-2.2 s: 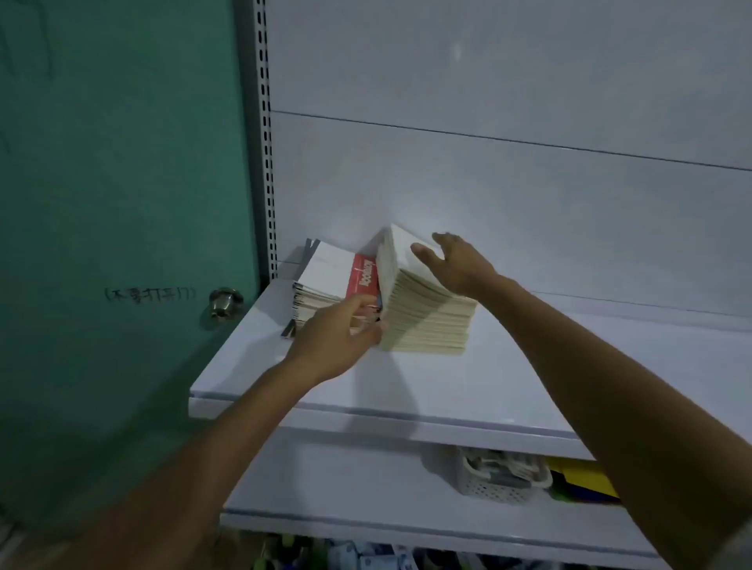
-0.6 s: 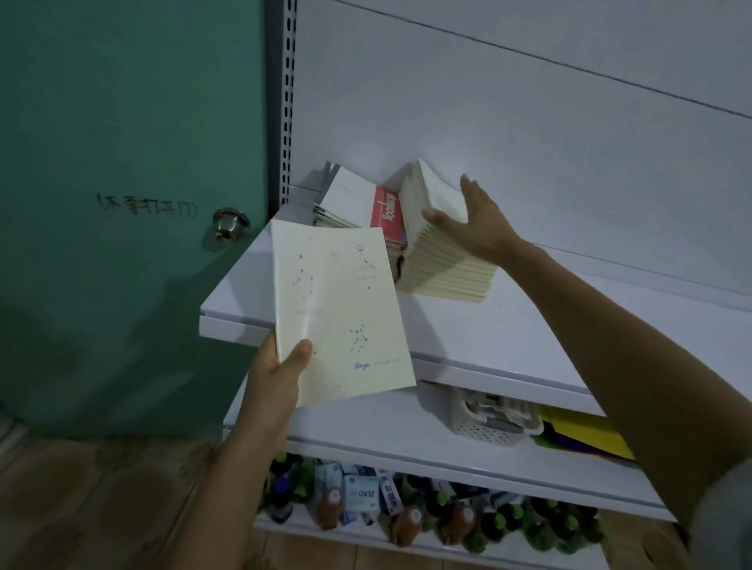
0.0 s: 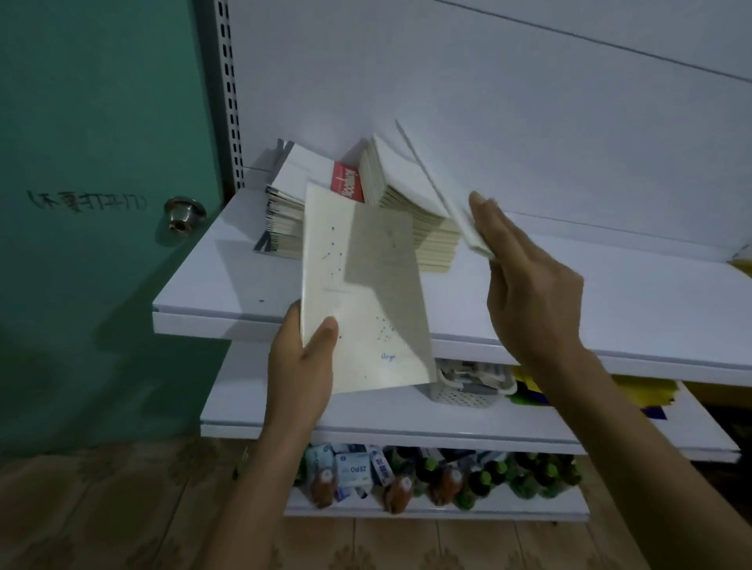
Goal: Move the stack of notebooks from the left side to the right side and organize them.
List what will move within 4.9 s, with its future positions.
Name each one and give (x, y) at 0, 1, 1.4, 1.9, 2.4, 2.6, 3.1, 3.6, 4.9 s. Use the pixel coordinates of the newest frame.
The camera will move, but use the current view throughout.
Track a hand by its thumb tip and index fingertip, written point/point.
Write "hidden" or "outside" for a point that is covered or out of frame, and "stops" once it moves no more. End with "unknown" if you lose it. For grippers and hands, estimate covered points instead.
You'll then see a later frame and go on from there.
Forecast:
cream notebook: (364, 291) outside outside outside (748, 323) outside hidden hidden hidden
cream notebook: (444, 190) outside outside outside (722, 292) (726, 287) (705, 290) (729, 283) hidden
left hand: (330, 315)/(332, 293) outside outside outside (742, 288)/(701, 280) outside/(708, 276) outside/(702, 287) outside/(726, 273) (441, 295)/(398, 255)
right hand: (488, 238)/(479, 197) outside outside outside outside outside outside outside (416, 160)/(415, 148)

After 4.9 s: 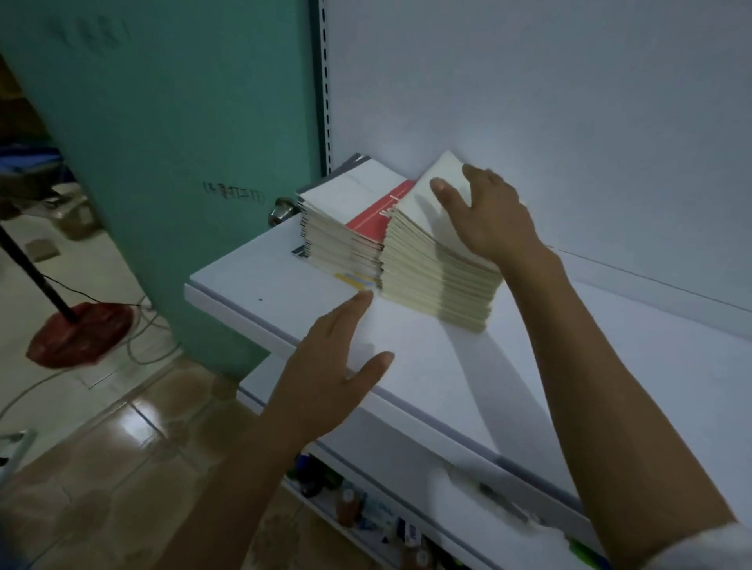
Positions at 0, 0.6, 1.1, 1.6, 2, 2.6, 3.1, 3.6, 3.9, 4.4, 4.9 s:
cream notebook: (444, 212) (411, 263) (355, 235) (321, 222) (319, 222) (263, 217) outside outside outside outside outside
cream notebook: hidden (399, 171) (415, 198) (307, 209) (314, 227) (262, 269) hidden hidden hidden outside outside
left hand: (396, 349)/(372, 287) (360, 272)/(381, 260) (305, 242)/(315, 229) (297, 231)/(318, 228) (303, 246)/(319, 238) (247, 289)/(252, 263) unknown
right hand: (434, 181)/(465, 168) (339, 285)/(380, 250) (386, 248)/(447, 210) (301, 264)/(316, 224) (288, 289)/(309, 248) (327, 329)/(386, 304) unknown

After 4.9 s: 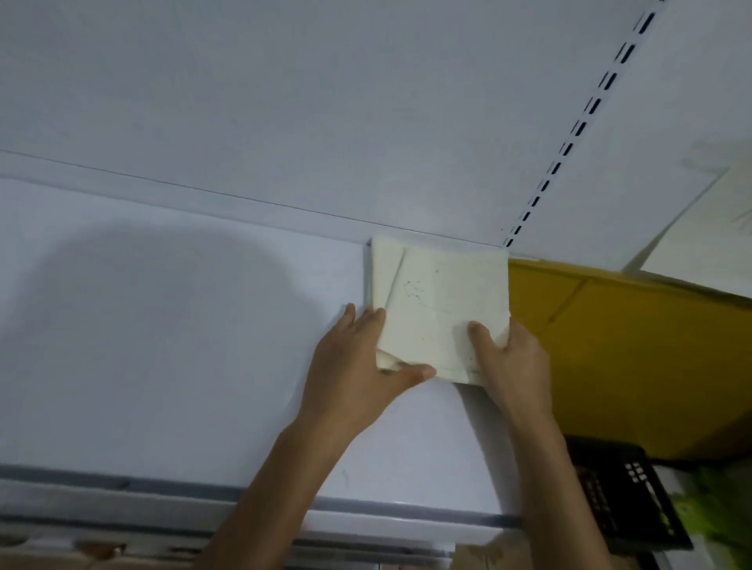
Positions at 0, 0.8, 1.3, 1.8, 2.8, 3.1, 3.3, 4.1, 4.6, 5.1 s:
cream notebook: (447, 313) (421, 292) (417, 293) (405, 277) stops
left hand: (427, 361)/(385, 302) (411, 346)/(370, 280) (407, 346)/(372, 286) (397, 344)/(367, 276) unknown
right hand: (476, 319)/(481, 321) (459, 301)/(481, 279) (429, 357)/(456, 289) (429, 369)/(468, 301) unknown

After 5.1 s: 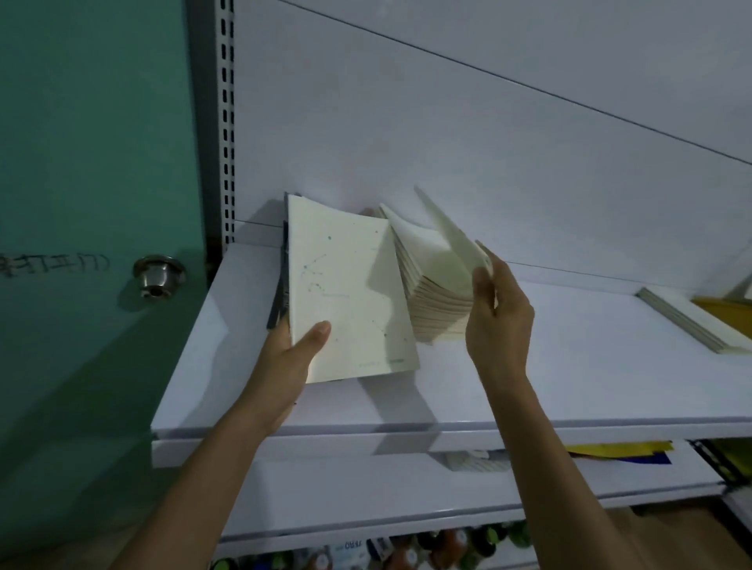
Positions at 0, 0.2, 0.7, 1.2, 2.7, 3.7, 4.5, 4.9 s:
cream notebook: (349, 291) (304, 279) (297, 274) (301, 314) outside (687, 305) hidden hidden
cream notebook: (452, 233) (381, 283) (355, 293) (419, 354) outside outside outside outside
left hand: (328, 321)/(330, 297) (315, 306)/(331, 299) (330, 324)/(330, 313) (377, 400)/(370, 375) outside outside/(698, 312) outside/(706, 307) (738, 343)/(705, 308)
right hand: (481, 271)/(474, 246) (355, 346)/(349, 304) (312, 391)/(327, 338) (527, 416)/(515, 379) outside (744, 324)/(732, 332) outside/(727, 315) outside/(735, 313)

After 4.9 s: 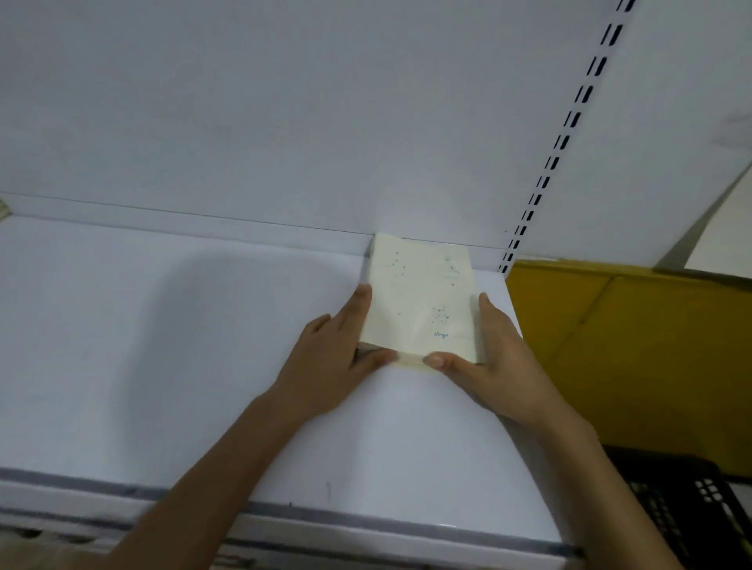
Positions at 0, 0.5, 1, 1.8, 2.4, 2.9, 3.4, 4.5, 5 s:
left hand: (395, 348)/(367, 279) outside outside outside outside outside outside outside unknown
right hand: (425, 353)/(469, 290) outside/(126, 344) outside outside outside outside outside outside unknown

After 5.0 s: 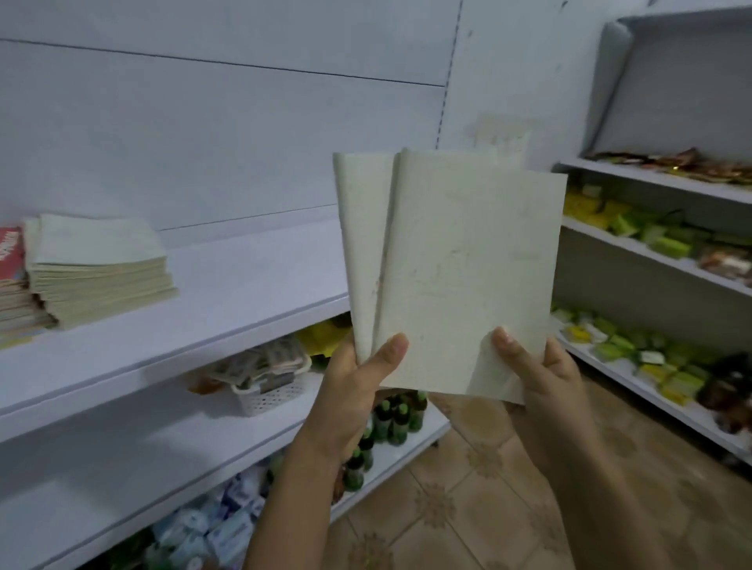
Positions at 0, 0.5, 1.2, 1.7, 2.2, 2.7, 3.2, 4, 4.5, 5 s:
cream notebook: (363, 241) (448, 237) (460, 189) (416, 200) (401, 212) hidden hidden hidden hidden hidden
cream notebook: (468, 276) (542, 258) (507, 193) (467, 182) (452, 182) (449, 185) (447, 189) (461, 183) hidden hidden
left hand: (414, 336)/(407, 319) (505, 297)/(491, 291) (482, 204)/(469, 202) (456, 192)/(430, 198) (457, 202)/(414, 197) (448, 212)/(411, 195) (442, 214)/(412, 199) (396, 220)/(366, 200) (276, 306)/(210, 286) (114, 330)/(50, 293)
right hand: (504, 334)/(496, 309) (569, 300)/(563, 281) (522, 214)/(523, 206) (469, 199)/(469, 195) (447, 199)/(443, 200) (448, 195)/(439, 197) (447, 201)/(440, 201) (397, 195)/(385, 179) (270, 268)/(243, 238) (93, 275)/(88, 232)

